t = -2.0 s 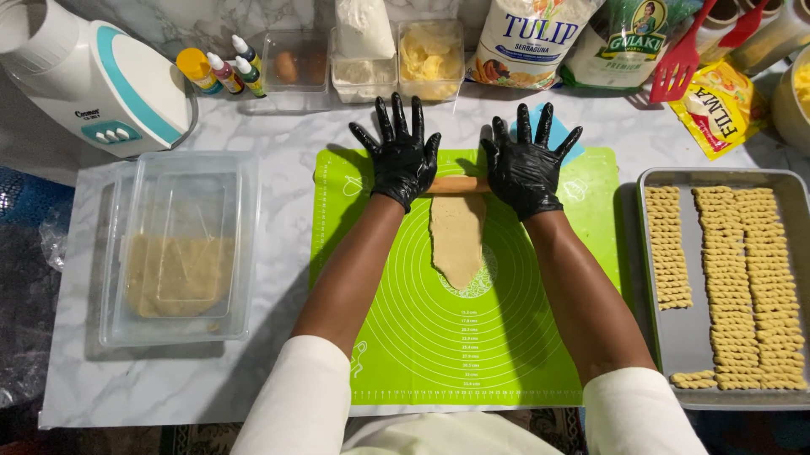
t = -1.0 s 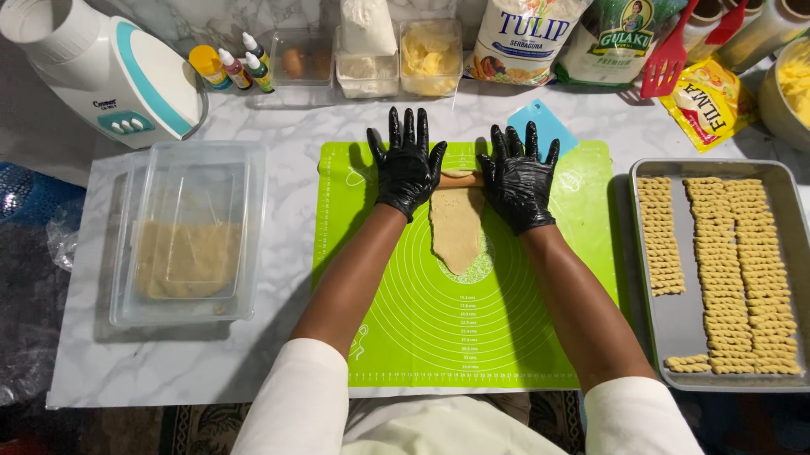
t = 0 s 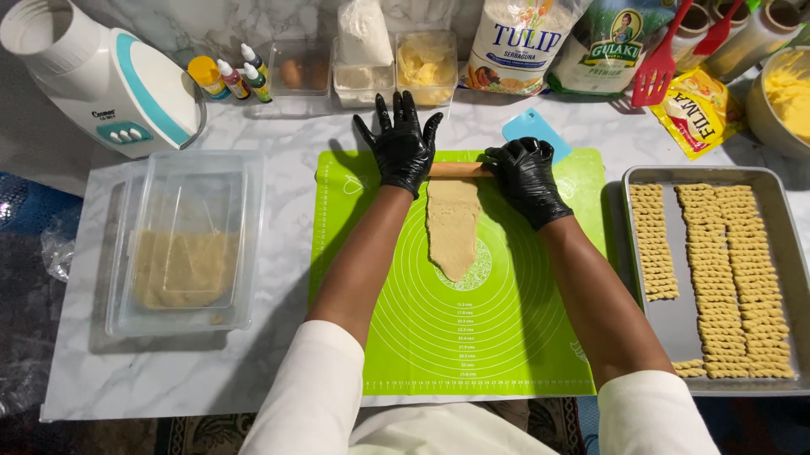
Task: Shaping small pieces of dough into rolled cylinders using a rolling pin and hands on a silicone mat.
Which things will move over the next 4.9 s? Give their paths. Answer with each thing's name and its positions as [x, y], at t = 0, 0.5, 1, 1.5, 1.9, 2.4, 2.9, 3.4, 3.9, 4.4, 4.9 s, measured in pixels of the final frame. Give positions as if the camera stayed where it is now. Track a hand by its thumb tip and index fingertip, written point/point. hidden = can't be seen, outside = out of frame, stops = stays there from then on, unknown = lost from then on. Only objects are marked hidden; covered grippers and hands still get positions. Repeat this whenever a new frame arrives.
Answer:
wooden rolling pin: [458, 169] [455, 185] [458, 206] [459, 213] [461, 231] [463, 260] [464, 285] [537, 206] stops
small piece of beige dough: [453, 222] [453, 222] [454, 223] [454, 222] [455, 221] [455, 219] [455, 226] [455, 227] [456, 240] [459, 247] [462, 251]
left hand: [440, 116]/[407, 93] [441, 137]/[418, 112] [434, 185]/[424, 159] [438, 183]/[425, 150] [436, 195]/[422, 163] [440, 248]/[429, 209] [439, 292]/[430, 250] [439, 181]/[443, 154] [458, 203]/[453, 199] [461, 222]/[461, 211] [460, 240]/[461, 222]
right hand: [485, 172]/[491, 161] [487, 196]/[492, 175] [488, 204]/[492, 169] [485, 190]/[489, 164] [491, 203]/[495, 171] [487, 256]/[495, 219] [491, 292]/[492, 263] [540, 234]/[562, 227] [541, 230]/[556, 223] stops

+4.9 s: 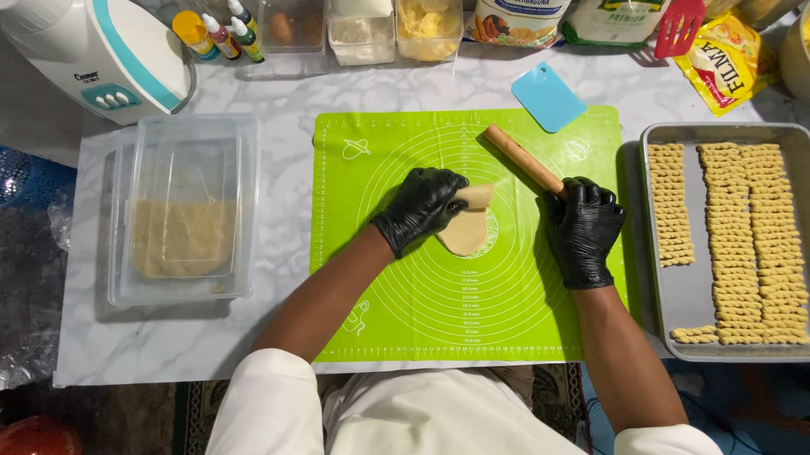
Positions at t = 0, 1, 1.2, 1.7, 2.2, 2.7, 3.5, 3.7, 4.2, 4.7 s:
wooden rolling pin: [540, 174] [540, 173] [538, 173] [538, 174] [537, 172] [489, 202] [459, 228] [461, 228] [460, 246] [458, 284]
small piece of beige dough: [466, 217] [470, 237] [466, 234] [470, 242] [460, 235] [447, 228] [449, 227] [448, 227] [449, 233] [448, 239]
left hand: [463, 207]/[464, 187] [467, 247]/[464, 225] [468, 241]/[462, 206] [472, 254]/[467, 229] [469, 229]/[479, 193] [427, 203]/[435, 162] [433, 215]/[431, 174] [432, 198]/[422, 160] [429, 213]/[421, 174] [434, 285]/[430, 240]
right hand: [550, 196]/[565, 185] [550, 194]/[566, 184] [548, 195]/[564, 185] [550, 194]/[563, 185] [550, 195]/[564, 184] [507, 221]/[513, 198] [481, 223]/[483, 194] [480, 220]/[485, 183] [489, 225]/[488, 190] [479, 292]/[482, 254]

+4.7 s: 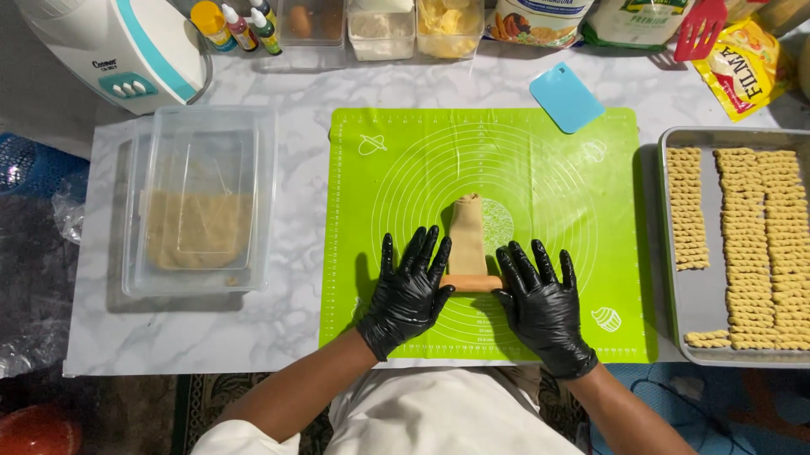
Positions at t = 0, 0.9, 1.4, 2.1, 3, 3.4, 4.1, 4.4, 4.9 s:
wooden rolling pin: [475, 283] [475, 236] [476, 217] [473, 190] [470, 151] [473, 144] [550, 161] stops
small piece of beige dough: [467, 238] [466, 242] [469, 237] [466, 230] [465, 221] stops
left hand: [450, 284]/[448, 239] [453, 212]/[442, 164] [458, 208]/[452, 161] [457, 179]/[452, 135] [462, 111]/[440, 76] [447, 103]/[443, 71] [467, 167]/[455, 127] [467, 164]/[453, 130] [465, 173]/[441, 151]
right hand: [495, 292]/[499, 254] [492, 221]/[507, 178] [494, 213]/[507, 171] [490, 186]/[501, 147] [485, 127]/[493, 100] [484, 158]/[486, 136] [564, 190]/[575, 167] [562, 181]/[575, 166] [563, 182]/[574, 164]

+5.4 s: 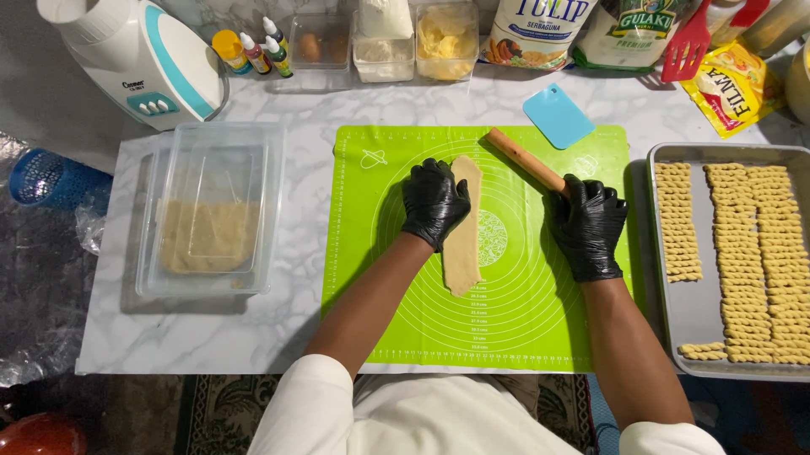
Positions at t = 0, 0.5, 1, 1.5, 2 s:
left hand: [462, 187]/[441, 169] [468, 174]/[461, 156] [470, 190]/[477, 173] [472, 179]/[481, 157] [467, 262]/[460, 236]
right hand: [556, 196]/[567, 178] [556, 194]/[567, 178] [556, 195]/[566, 178] [524, 202]/[539, 165] [469, 211]/[469, 201]

